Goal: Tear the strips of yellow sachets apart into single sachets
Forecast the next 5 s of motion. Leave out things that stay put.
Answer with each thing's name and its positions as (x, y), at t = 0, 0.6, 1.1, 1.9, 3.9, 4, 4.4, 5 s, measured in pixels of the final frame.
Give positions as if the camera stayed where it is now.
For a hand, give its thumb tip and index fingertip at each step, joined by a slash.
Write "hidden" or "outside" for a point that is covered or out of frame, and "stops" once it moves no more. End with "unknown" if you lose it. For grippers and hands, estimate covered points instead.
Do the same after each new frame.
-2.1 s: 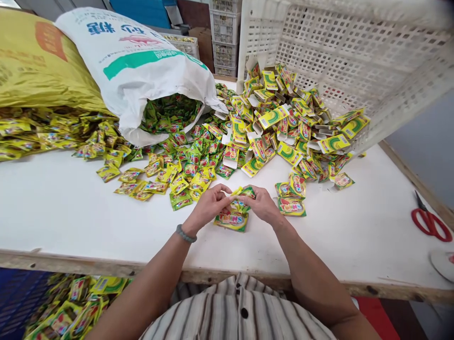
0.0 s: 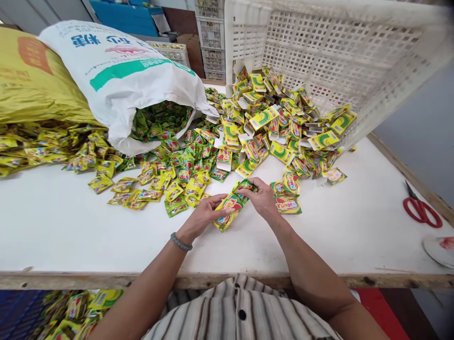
green sachet: hidden hidden hidden hidden (214, 174) (214, 174) (227, 200) (239, 195)
yellow sachet: hidden hidden hidden hidden (200, 203) (200, 203) (200, 203) (220, 195)
left hand: (235, 211)/(236, 199) (231, 203)/(230, 197) (223, 194)/(218, 185) (225, 198)/(218, 194) (118, 231)/(117, 231) unknown
right hand: (237, 189)/(242, 188) (231, 192)/(233, 194) (228, 194)/(227, 193) (231, 195)/(230, 185) (221, 185)/(215, 179) (216, 184)/(211, 176) (229, 200)/(226, 200) (236, 193)/(239, 192)

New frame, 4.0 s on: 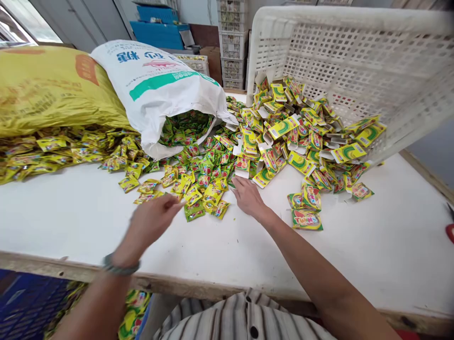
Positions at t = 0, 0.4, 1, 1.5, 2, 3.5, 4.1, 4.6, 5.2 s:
green sachet: (232, 182) (245, 209) (259, 206) (259, 210) (294, 192) (268, 209) (265, 205) hidden hidden
yellow sachet: (221, 210) (221, 210) (241, 205) (251, 205) (297, 187) (261, 208) hidden hidden hidden
yellow-green candy box: hidden hidden hidden hidden hidden (247, 230) (250, 225) (248, 218) (244, 213)
yellow-green candy box: (311, 196) (311, 196) (311, 196) (311, 196) (312, 179) (299, 186) stops
right hand: (235, 192)/(230, 183) (247, 209)/(244, 209) (257, 204)/(258, 202) (250, 207)/(252, 207) (287, 185)/(288, 185) (262, 212)/(260, 207) (258, 210)/(259, 203) (258, 202)/(259, 204) (255, 203)/(254, 195)

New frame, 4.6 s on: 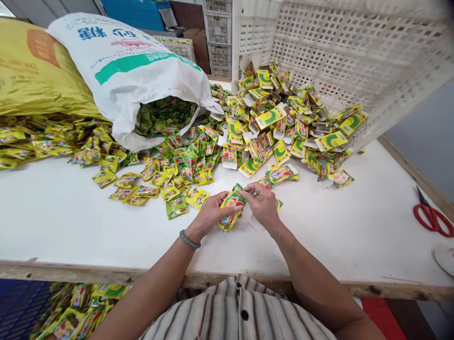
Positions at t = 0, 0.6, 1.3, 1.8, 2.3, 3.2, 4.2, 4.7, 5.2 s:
yellow-green candy box: (231, 208) (227, 203) (225, 210) (227, 215) (226, 213) (227, 214) (227, 214) (212, 217) hidden
yellow-green candy box: (263, 185) (263, 185) (263, 185) (263, 185) (263, 185) (263, 185) (263, 185) (244, 202) (228, 216)
left hand: (243, 207)/(239, 200) (235, 194)/(222, 183) (232, 197)/(220, 187) (235, 202)/(226, 191) (233, 199)/(225, 190) (233, 201)/(228, 191) (233, 198)/(226, 189) (217, 200)/(213, 195) unknown
right hand: (241, 191)/(242, 194) (237, 192)/(237, 185) (236, 195)/(231, 196) (233, 199)/(232, 198) (236, 196)/(229, 196) (237, 199)/(231, 199) (238, 201)/(229, 192) (246, 190)/(242, 182) (228, 215)/(229, 212)

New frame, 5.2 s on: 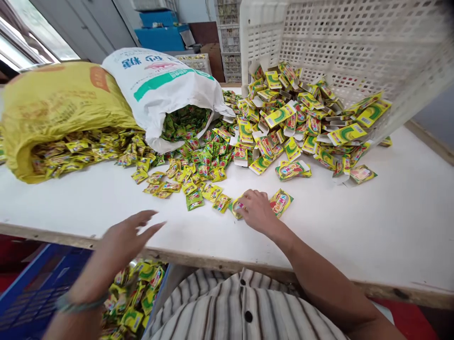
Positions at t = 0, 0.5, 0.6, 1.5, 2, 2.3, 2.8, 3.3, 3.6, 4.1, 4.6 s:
yellow-green candy box: (238, 208) (258, 223) (258, 223) (258, 223) (258, 223) (258, 223) (264, 216) (240, 204) stops
green sachet: (194, 200) (206, 196) (208, 196) (231, 188) (236, 189) (236, 191) (257, 178) (251, 190) (249, 186) (254, 179) (246, 189)
yellow sachet: (222, 202) (225, 204) (225, 202) (252, 185) (249, 185) (248, 186) (269, 175) (261, 184) (260, 180) (267, 176) (255, 185)
right hand: (238, 208)/(239, 205) (224, 214)/(221, 203) (226, 212)/(223, 204) (251, 187)/(252, 176) (249, 183)/(257, 185) (244, 187)/(249, 183) (265, 174)/(271, 180) (253, 184)/(258, 187) (254, 180)/(258, 183) (259, 176)/(263, 179) (247, 186)/(252, 191)

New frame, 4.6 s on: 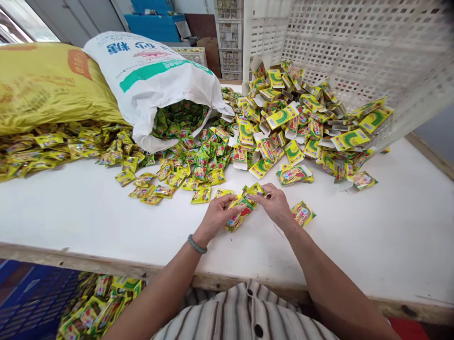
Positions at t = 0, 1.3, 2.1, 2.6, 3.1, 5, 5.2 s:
yellow-green candy box: (239, 212) (224, 209) (225, 214) (235, 216) (234, 217) hidden hidden
yellow-green candy box: (302, 214) (302, 214) (302, 214) (302, 214) (302, 214) (248, 225) (239, 233)
left hand: (246, 207)/(241, 200) (228, 196)/(220, 184) (232, 200)/(222, 194) (241, 205)/(238, 195) (239, 203)/(237, 193) unknown
right hand: (250, 193)/(254, 197) (241, 196)/(241, 188) (234, 199)/(231, 198) (240, 198)/(239, 200) (240, 204)/(234, 199) (247, 195)/(248, 192) (239, 199)/(238, 199)

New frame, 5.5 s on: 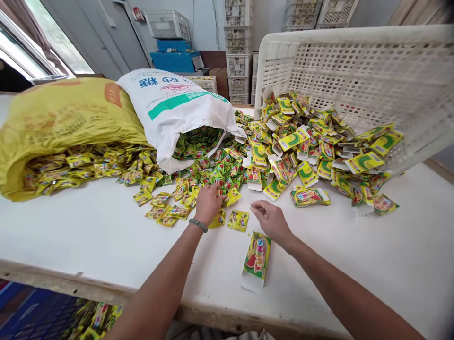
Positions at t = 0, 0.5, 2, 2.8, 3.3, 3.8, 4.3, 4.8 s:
green sachet: hidden (212, 204) (246, 223) (245, 223) (243, 220) (246, 221) (248, 226) (251, 216)
yellow sachet: (238, 221) (238, 221) (238, 221) (238, 221) (265, 227) (270, 220) (261, 224) (263, 219)
left hand: (224, 195)/(220, 187) (223, 201)/(216, 199) (250, 216)/(247, 214) (248, 217)/(246, 213) (250, 216)/(244, 209) (251, 217)/(245, 209) (254, 218)/(250, 210) (255, 220)/(250, 205)
right hand: (251, 207)/(248, 207) (238, 213)/(238, 206) unknown

